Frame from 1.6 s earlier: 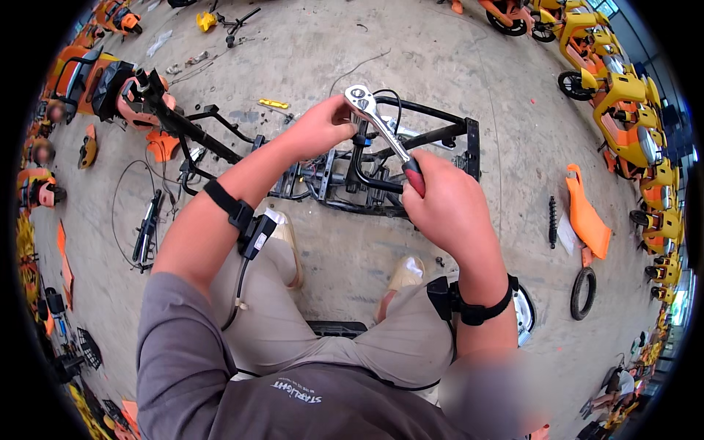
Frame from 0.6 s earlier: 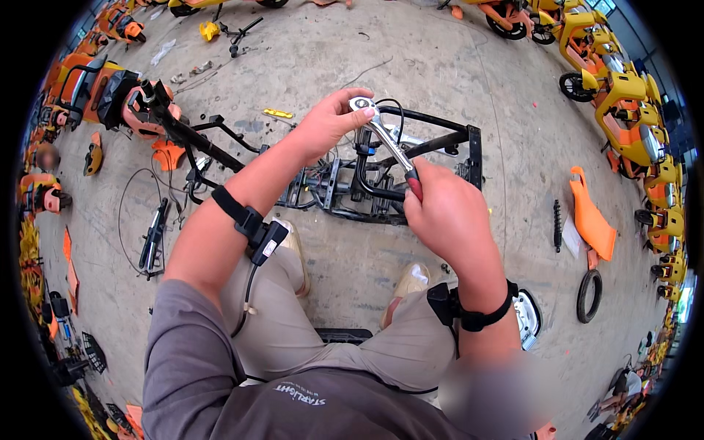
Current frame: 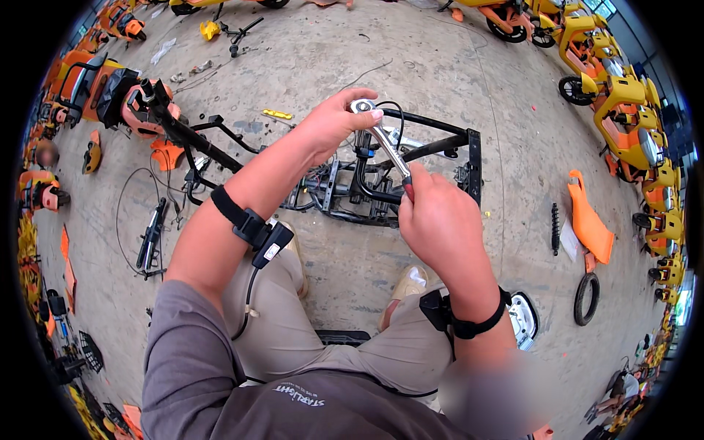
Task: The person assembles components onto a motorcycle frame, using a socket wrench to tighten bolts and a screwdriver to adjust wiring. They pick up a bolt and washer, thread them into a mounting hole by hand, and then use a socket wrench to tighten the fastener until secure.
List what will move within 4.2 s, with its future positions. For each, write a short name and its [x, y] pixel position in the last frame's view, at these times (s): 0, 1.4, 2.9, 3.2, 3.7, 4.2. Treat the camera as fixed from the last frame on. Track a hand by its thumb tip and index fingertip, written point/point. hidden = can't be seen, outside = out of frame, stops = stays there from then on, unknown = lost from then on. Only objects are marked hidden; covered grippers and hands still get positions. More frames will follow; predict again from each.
chrome ratchet wrench with red and black handle: [389, 150] [385, 160] [416, 138] [389, 163] [403, 156] [408, 152]
left hand: [381, 114]/[378, 98] [368, 133]/[369, 109] [377, 134]/[375, 140] [378, 122]/[370, 135] [383, 127]/[379, 135] [384, 135]/[379, 134]
right hand: [415, 199]/[420, 186] [402, 203]/[414, 197] [456, 168]/[460, 157] [415, 215]/[427, 206] [428, 207]/[444, 199] [441, 202]/[453, 194]

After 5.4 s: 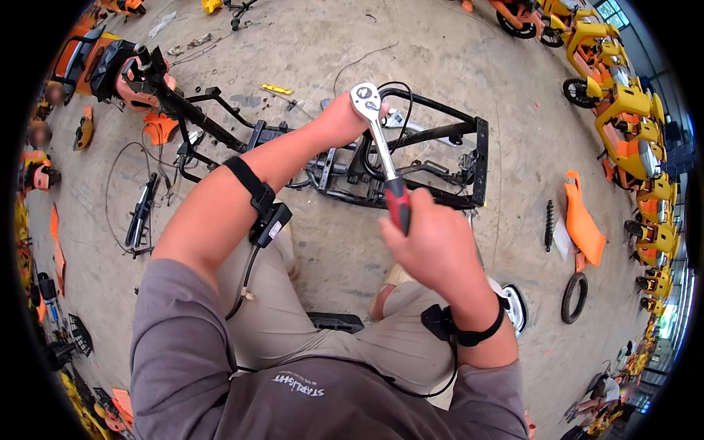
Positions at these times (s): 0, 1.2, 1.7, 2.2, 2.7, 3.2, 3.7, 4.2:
chrome ratchet wrench with red and black handle: [386, 159] [406, 152] [412, 140] [412, 139] [414, 138] [417, 132] [433, 124] [435, 121]
right hand: [400, 219]/[424, 212] [419, 208]/[441, 201] [432, 191]/[451, 186] [429, 194]/[452, 187] [432, 194]/[454, 184] [445, 181]/[462, 171] [466, 162]/[476, 150] [468, 161]/[480, 148]

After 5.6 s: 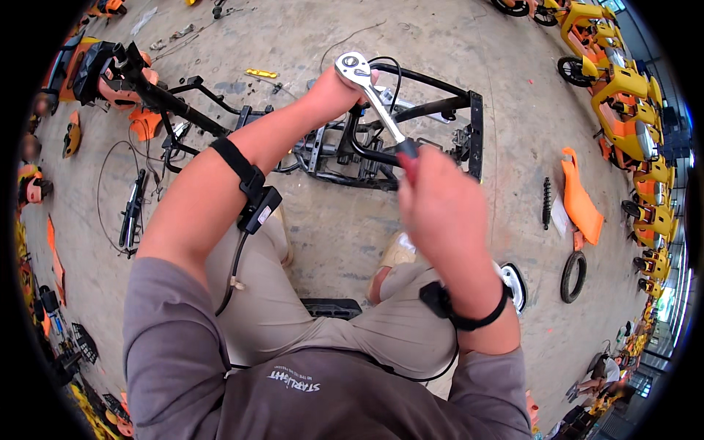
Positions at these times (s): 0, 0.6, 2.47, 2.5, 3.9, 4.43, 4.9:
chrome ratchet wrench with red and black handle: [388, 122] [377, 124] [383, 116] [393, 110] [416, 95] [417, 95] [382, 123]
right hand: [412, 174]/[423, 166] [401, 187]/[416, 156] [411, 167]/[426, 153] [426, 155]/[439, 141] [461, 127]/[469, 120] [464, 125]/[471, 120] [418, 175]/[433, 166]

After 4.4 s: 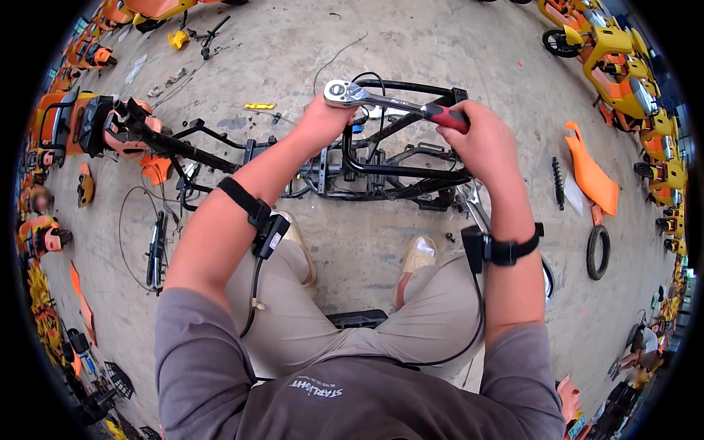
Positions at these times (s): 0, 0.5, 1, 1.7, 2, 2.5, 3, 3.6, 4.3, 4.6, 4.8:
chrome ratchet wrench with red and black handle: [403, 106] [374, 139] [368, 147] [364, 150] [397, 114] [403, 107] [393, 119] [375, 134] [404, 108] [381, 130] [377, 128]
right hand: [451, 126]/[457, 119] [413, 182]/[426, 171] [397, 199]/[411, 188] [396, 210]/[410, 192] [443, 147]/[451, 139] [455, 138]/[458, 121] [436, 161]/[443, 141] [412, 186]/[424, 166] [456, 145]/[462, 135] [417, 182]/[427, 173] [421, 170]/[427, 158]

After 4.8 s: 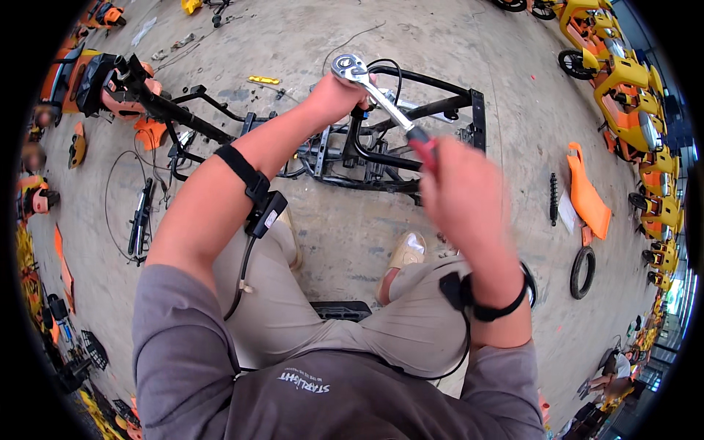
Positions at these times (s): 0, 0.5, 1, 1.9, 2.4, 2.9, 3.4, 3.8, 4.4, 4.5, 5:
chrome ratchet wrench with red and black handle: [395, 113] [377, 122] [407, 94] [385, 115] [385, 126] [400, 113] [420, 96] [424, 94] [425, 100] [432, 98] [422, 101]
left hand: [373, 84]/[371, 93] [373, 75]/[363, 92] [365, 80]/[362, 86] [369, 73]/[368, 75] [375, 77]/[373, 79] stops
right hand: [437, 164]/[446, 153] [410, 179]/[422, 179] [459, 133]/[465, 127] [410, 171]/[435, 164] [412, 180]/[430, 173] [436, 165]/[449, 157] [473, 140]/[480, 127] [468, 138]/[480, 123] [469, 145]/[483, 136] [475, 138]/[487, 132] [463, 149]/[479, 140]

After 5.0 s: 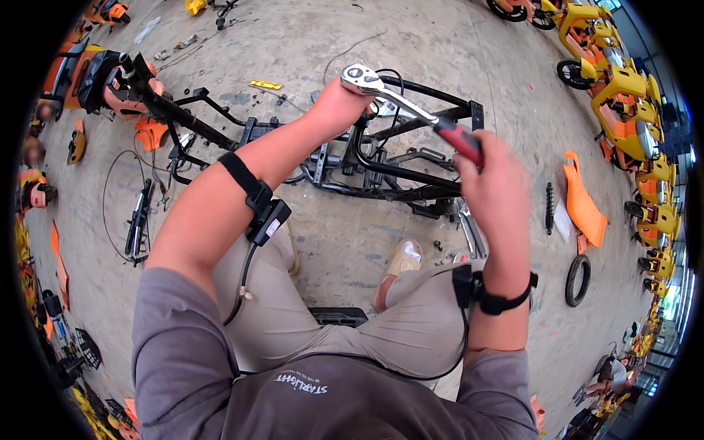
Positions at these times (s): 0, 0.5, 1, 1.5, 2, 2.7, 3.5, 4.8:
chrome ratchet wrench with red and black handle: [420, 113] [404, 126] [391, 137] [407, 131] [419, 111] [406, 120] [380, 133] [377, 143]
right hand: [459, 161]/[475, 152] [441, 178]/[457, 167] [419, 196]/[441, 186] [426, 183]/[448, 168] [460, 153]/[469, 133] [438, 169]/[453, 151] [404, 192]/[424, 177] [392, 201]/[413, 182]

